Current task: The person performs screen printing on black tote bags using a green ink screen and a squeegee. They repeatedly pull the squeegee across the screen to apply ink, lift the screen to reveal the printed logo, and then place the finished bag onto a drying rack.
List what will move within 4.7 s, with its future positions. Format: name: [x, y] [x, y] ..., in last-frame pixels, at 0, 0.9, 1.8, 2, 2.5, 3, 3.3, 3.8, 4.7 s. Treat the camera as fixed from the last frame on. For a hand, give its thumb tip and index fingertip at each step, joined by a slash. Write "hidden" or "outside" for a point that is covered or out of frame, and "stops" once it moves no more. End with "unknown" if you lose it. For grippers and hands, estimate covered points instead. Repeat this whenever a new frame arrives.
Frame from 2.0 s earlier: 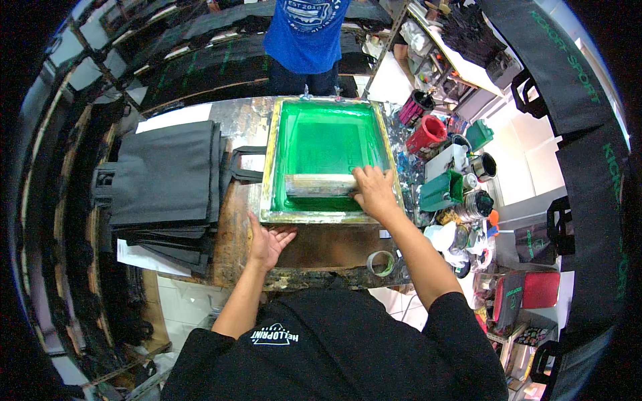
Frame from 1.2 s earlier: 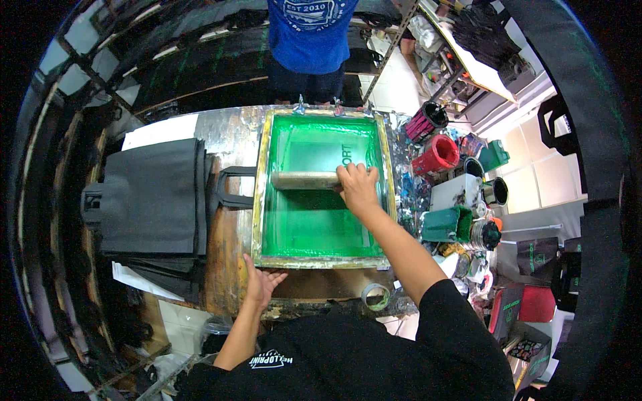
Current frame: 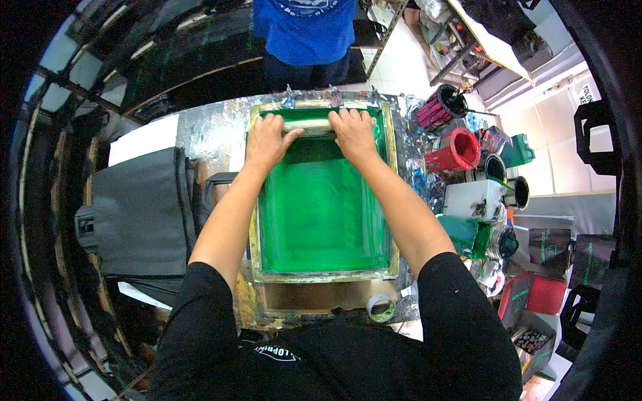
wooden squeegee: [310, 126] [315, 253] [312, 260] [308, 264] [305, 177] [296, 123] [286, 121] [286, 128] [306, 120]
green-inked printing screen frame: [322, 192] [322, 192] [322, 192] [322, 195] [329, 169] [329, 137] [323, 136] [328, 139] [338, 120]
black tote bag: hidden hidden hidden hidden [311, 271] [323, 199] [322, 208] [208, 223] [41, 147]
left hand: [301, 131]/[278, 127] [307, 263]/[285, 258] [272, 272]/[252, 249] [270, 277]/[247, 252] [229, 232]/[183, 196] [268, 243]/[245, 231] [258, 230]/[248, 223] [132, 219]/[131, 210] [178, 254]/[163, 240]
right hand: [338, 126]/[333, 119] [346, 254]/[341, 246] [340, 268]/[336, 254] [342, 272]/[338, 255] [335, 195]/[374, 158] [325, 132]/[385, 106] [317, 125]/[378, 94] [329, 134]/[389, 116] [355, 136]/[402, 117]

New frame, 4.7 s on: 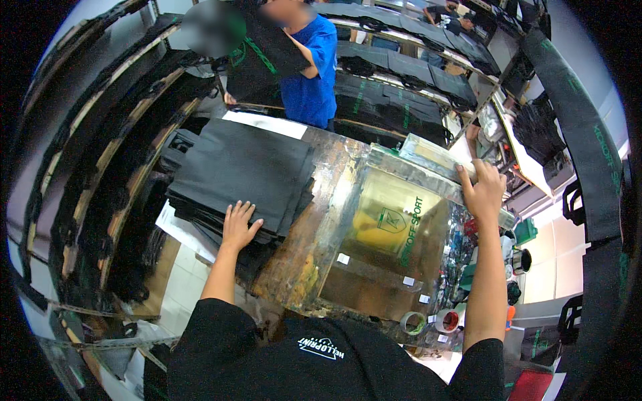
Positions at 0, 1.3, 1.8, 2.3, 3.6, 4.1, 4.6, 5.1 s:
wooden squeegee: [437, 158] [436, 157] [433, 155] [424, 177] [389, 213] [396, 178] [398, 178] [400, 185]
green-inked printing screen frame: [431, 176] [435, 186] [433, 183] [421, 195] [398, 222] stops
black tote bag: [243, 170] [387, 225] [391, 233] [391, 238] stops
left hand: [262, 222]/[253, 205] [395, 292]/[401, 259] [402, 307]/[407, 274] [397, 247]/[390, 218] [325, 253]/[340, 265] [320, 256]/[329, 277] [386, 199]/[378, 184] [393, 187]/[382, 178]
right hand: [458, 168]/[473, 170] [453, 163]/[468, 165] [458, 162]/[469, 167] [451, 192]/[465, 184] [410, 231]/[413, 215] [413, 193]/[417, 175] [417, 187]/[416, 178] [415, 193]/[414, 188]

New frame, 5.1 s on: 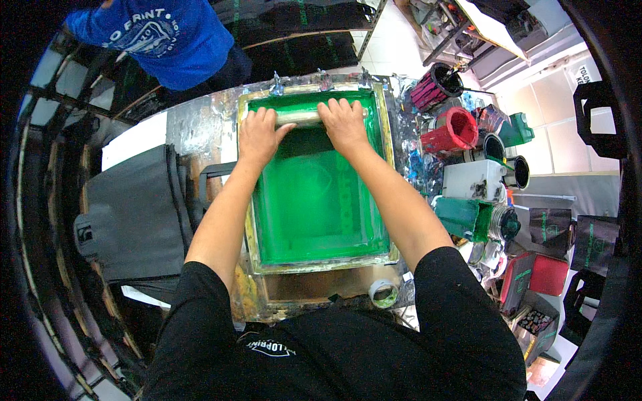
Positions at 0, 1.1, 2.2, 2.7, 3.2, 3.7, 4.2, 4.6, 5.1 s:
wooden squeegee: [301, 118] [312, 242] [273, 169] [265, 118] [253, 112] [298, 149] [293, 154] [273, 155] [267, 151]
green-inked printing screen frame: [317, 180] [317, 180] [317, 159] [316, 137] [308, 133] [338, 144] [328, 147] [321, 148] [318, 147]
black tote bag: [318, 196] [318, 196] [318, 196] [321, 184] [249, 200] [185, 197] [120, 143] stops
left hand: [292, 126]/[271, 121] [301, 261]/[281, 236] [223, 220]/[169, 193] [270, 233]/[247, 220] [159, 209]/[164, 208] [122, 243]/[120, 251] [203, 249]/[183, 241] [196, 243]/[174, 234] [160, 243]/[161, 243]
right hand: [328, 117]/[324, 111] [341, 245]/[343, 234] [319, 175]/[372, 143] [297, 126]/[373, 96] [301, 114]/[372, 88] [345, 159]/[396, 144] [335, 162]/[384, 138] [327, 161]/[383, 147] [327, 150]/[385, 139]

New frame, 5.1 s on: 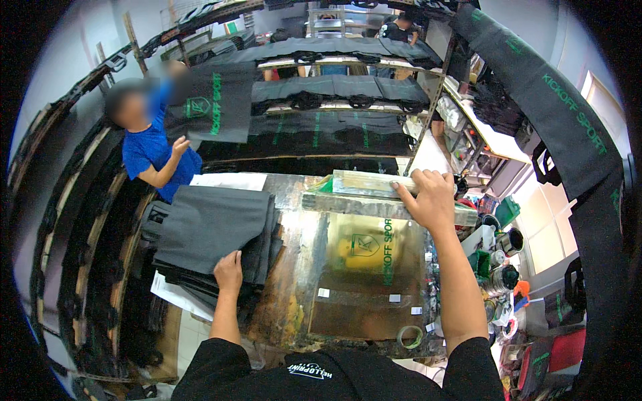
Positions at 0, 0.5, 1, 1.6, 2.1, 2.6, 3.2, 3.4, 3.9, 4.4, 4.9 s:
wooden squeegee: [373, 184] [375, 182] [376, 178] [375, 173] [378, 171] [365, 262] [360, 257] [361, 227] [359, 198] [363, 204] [361, 252]
green-inked printing screen frame: [386, 200] [388, 198] [385, 203] [388, 199] [381, 194] [369, 243] stops
black tote bag: [213, 229] [301, 244] [328, 252] [371, 253] [367, 256] stops
left hand: [239, 253]/[237, 255] [367, 276]/[358, 268] [360, 317]/[357, 283] [401, 323]/[398, 290] [402, 297]/[390, 269] [307, 285]/[329, 286] [306, 290]/[321, 300] [305, 292]/[316, 304] [316, 295]/[327, 327] [357, 206]/[344, 200] [353, 257]/[341, 250]
right hand: [398, 184]/[418, 186] [398, 183]/[418, 185] [392, 178]/[414, 177] [393, 173]/[416, 174] [403, 176]/[421, 170] [394, 275]/[393, 255] [388, 267]/[387, 252] [387, 237]/[385, 220] [381, 207]/[381, 189] [382, 205]/[379, 199] [383, 253]/[380, 248]

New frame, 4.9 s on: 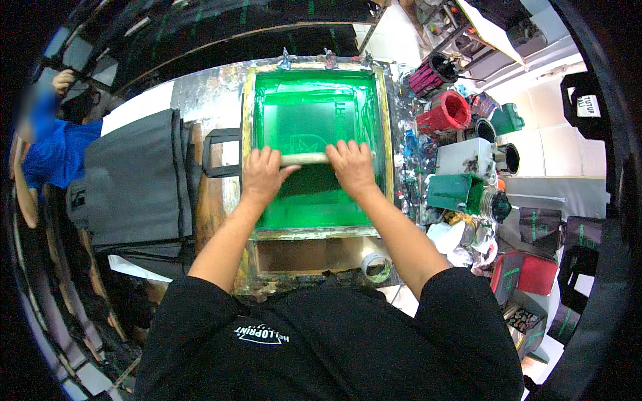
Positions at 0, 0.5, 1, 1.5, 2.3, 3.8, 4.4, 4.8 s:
wooden squeegee: [304, 159] [309, 206] [303, 221] [293, 118] [282, 42] [322, 51] [287, 78] [287, 79]
green-inked printing screen frame: [315, 148] [315, 148] [317, 153] [321, 125] [317, 80] [338, 76] [307, 88] [312, 84]
black tote bag: [302, 194] [302, 194] [302, 194] [302, 194] [299, 172] hidden hidden hidden
left hand: [295, 167]/[275, 162] [301, 221]/[283, 202] [259, 235]/[242, 218] [237, 175]/[189, 155] [214, 162]/[209, 155] [198, 227]/[176, 220] [197, 221]/[170, 207] [192, 228]/[177, 216]
right hand: [336, 158]/[331, 151] [340, 206]/[339, 200] [339, 227]/[332, 213] [334, 134]/[369, 99] [331, 40]/[374, 17] [376, 63]/[400, 45] [341, 88]/[378, 67] [342, 82]/[381, 67]

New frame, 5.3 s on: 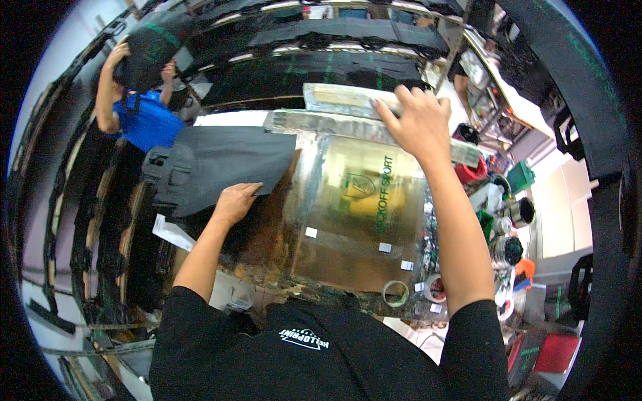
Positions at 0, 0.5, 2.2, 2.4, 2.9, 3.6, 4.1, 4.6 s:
wooden squeegee: [353, 101] [356, 96] [351, 142] [348, 184] [345, 222] [356, 154] [363, 136] [361, 141]
green-inked printing screen frame: [366, 130] [378, 125] [372, 163] [374, 175] [360, 182] stops
black tote bag: [233, 165] [331, 189] [355, 210] [352, 230] hidden hidden hidden hidden
left hand: [256, 197]/[259, 184] [352, 261]/[350, 224] [355, 273]/[357, 235] [261, 193]/[296, 187] [282, 223]/[308, 234] [285, 232]/[309, 247] [306, 226]/[310, 258] [353, 145]/[340, 138]
right hand: [376, 105]/[401, 102] [378, 98]/[403, 96] [368, 152]/[392, 142] [369, 195]/[386, 180] [378, 238]/[376, 217] [383, 167]/[381, 151] [388, 150]/[387, 130] [383, 148]/[380, 141]

